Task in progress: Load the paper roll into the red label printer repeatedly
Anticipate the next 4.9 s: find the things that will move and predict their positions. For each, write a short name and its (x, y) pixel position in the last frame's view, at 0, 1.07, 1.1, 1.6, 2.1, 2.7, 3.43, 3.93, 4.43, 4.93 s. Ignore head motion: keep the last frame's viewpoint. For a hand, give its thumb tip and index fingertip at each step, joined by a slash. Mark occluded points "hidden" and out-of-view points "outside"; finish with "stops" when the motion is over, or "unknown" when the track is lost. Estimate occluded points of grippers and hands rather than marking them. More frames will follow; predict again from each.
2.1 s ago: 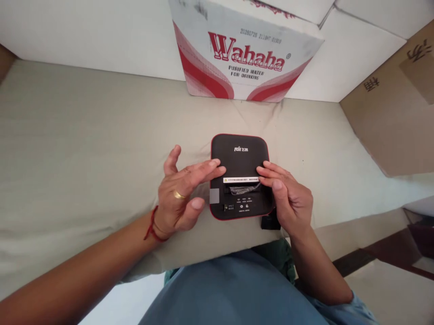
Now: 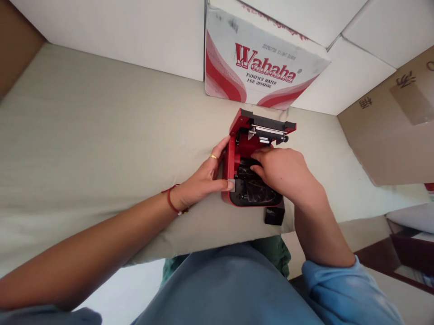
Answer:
thin black marbled paper roll: (252, 166) (300, 180) stops
thick black marbled paper roll: (275, 209) (275, 209) (275, 209) (284, 188) (269, 178) (252, 166) stops
left hand: (236, 188)/(235, 135) (235, 187)/(236, 136) (235, 187)/(236, 136) (235, 188)/(236, 135) (237, 186)/(237, 134) (236, 187)/(235, 134) (234, 191)/(230, 142) (236, 211)/(259, 209) (236, 206)/(260, 209) (234, 204)/(256, 207)
right hand: (256, 165)/(254, 164) (301, 178)/(302, 174) (301, 175)/(300, 172) (276, 189)/(270, 185) unknown

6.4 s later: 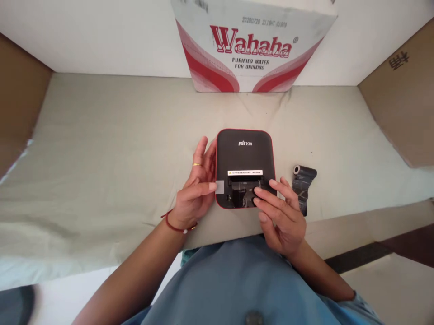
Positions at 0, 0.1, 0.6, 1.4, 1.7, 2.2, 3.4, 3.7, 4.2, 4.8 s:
red and black label printer with hinged lid: (245, 168) (245, 168) (245, 164) (244, 157) (242, 158) (245, 159) stops
thin black marbled paper roll: (304, 173) (304, 173) (304, 173) (304, 173) (304, 173) (304, 173) (304, 173) (305, 177) (275, 183) (243, 154)
thick black marbled paper roll: (242, 165) (242, 165) (242, 165) (246, 159) (246, 156) (250, 156) (278, 163) stops
left hand: (219, 187)/(210, 138) (221, 187)/(210, 138) (224, 186)/(204, 138) (222, 186)/(219, 144) (223, 186)/(221, 143) (222, 185)/(221, 145) (222, 185)/(222, 146) (223, 185)/(222, 145) (222, 186)/(212, 147) (239, 213)/(254, 203)
right hand: (264, 212)/(250, 203) (265, 213)/(251, 203) (264, 214)/(251, 203) (255, 158)/(248, 152) (253, 156)/(247, 150) (254, 161)/(248, 154) (307, 159)/(302, 151) (302, 179)/(296, 173) (278, 192)/(261, 175) (244, 155)/(233, 143)

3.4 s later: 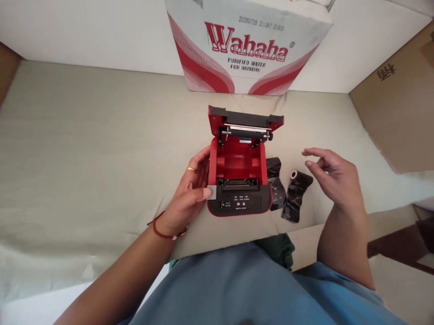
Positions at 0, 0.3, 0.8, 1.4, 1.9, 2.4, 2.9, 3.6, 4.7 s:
red and black label printer with hinged lid: (240, 164) (240, 164) (241, 164) (240, 163) (242, 163) (239, 170) (239, 172) (240, 173) (240, 162)
thin black marbled paper roll: (301, 179) (299, 182) (267, 194) (236, 158) (233, 179) stops
left hand: (214, 191)/(215, 149) (214, 192)/(215, 148) (213, 192)/(204, 150) (232, 220)/(248, 211) (233, 215)/(252, 210) (230, 214)/(250, 215) (229, 215)/(245, 209) (214, 196)/(200, 142) (217, 190)/(207, 147)
right hand: (301, 164)/(296, 155) (296, 184)/(291, 177) (273, 200)/(255, 181) (238, 159)/(227, 146) (300, 123)/(288, 119) (291, 162)/(255, 155) (267, 177)/(250, 177) (257, 213)/(248, 211) (253, 157)/(244, 155)

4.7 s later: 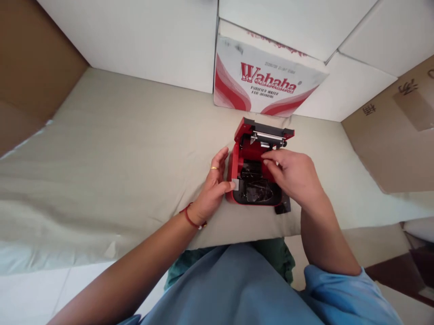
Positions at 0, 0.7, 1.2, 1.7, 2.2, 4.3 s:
thin black marbled paper roll: (252, 170) (254, 167) (255, 167) (257, 166) (258, 167) (314, 174)
left hand: (236, 185)/(228, 149) (236, 182)/(233, 152) (238, 182)/(235, 152) stops
right hand: (267, 161)/(257, 160) (258, 171)/(252, 166) (259, 170)/(255, 170) (261, 169)/(250, 163) (262, 169)/(253, 159) (381, 192)/(377, 190)

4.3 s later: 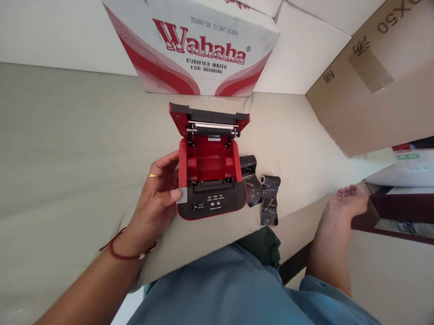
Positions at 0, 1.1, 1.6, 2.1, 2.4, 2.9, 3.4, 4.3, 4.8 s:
thick black marbled paper roll: (248, 164) (251, 176) (212, 167) (212, 160) (208, 164) (209, 164) (207, 163) (204, 166) (204, 166)
left hand: (181, 189)/(180, 155) (182, 191)/(179, 156) (189, 224)/(173, 200) (210, 221)/(232, 212) (211, 221)/(226, 216) (213, 218)/(224, 209) (218, 215)/(225, 209) stops
right hand: (344, 160)/(341, 158) (253, 178)/(248, 172) (217, 173)/(213, 162) (212, 158)/(205, 147) (208, 157)/(199, 148) (207, 155)/(200, 149) (223, 152)/(214, 153) (210, 154)/(203, 152) (214, 154)/(209, 153)

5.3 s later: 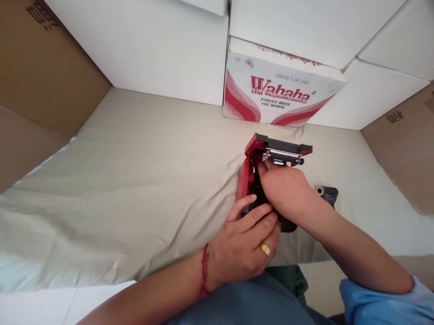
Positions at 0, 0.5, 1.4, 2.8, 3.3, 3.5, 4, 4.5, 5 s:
thin black marbled paper roll: (327, 192) (327, 192) (327, 192) (327, 192) (327, 192) (327, 192) (327, 192) (327, 192) (346, 221)
thick black marbled paper roll: (259, 182) (263, 184) (263, 184) (263, 184) (263, 182) (264, 182) (365, 192) (297, 197) (297, 197)
left hand: (274, 233)/(280, 228) (266, 233)/(279, 229) (264, 230)/(277, 232) (245, 203)/(230, 157) (244, 204)/(237, 162) (244, 204)/(239, 163) (245, 203)/(243, 164) stops
right hand: (270, 175)/(262, 170) (305, 168)/(292, 169) (298, 202)/(276, 194) (299, 218)/(282, 210) (270, 183)/(267, 183) (268, 182)/(265, 179) (363, 194)/(348, 187) (332, 185)/(324, 179) (345, 228)/(332, 214)

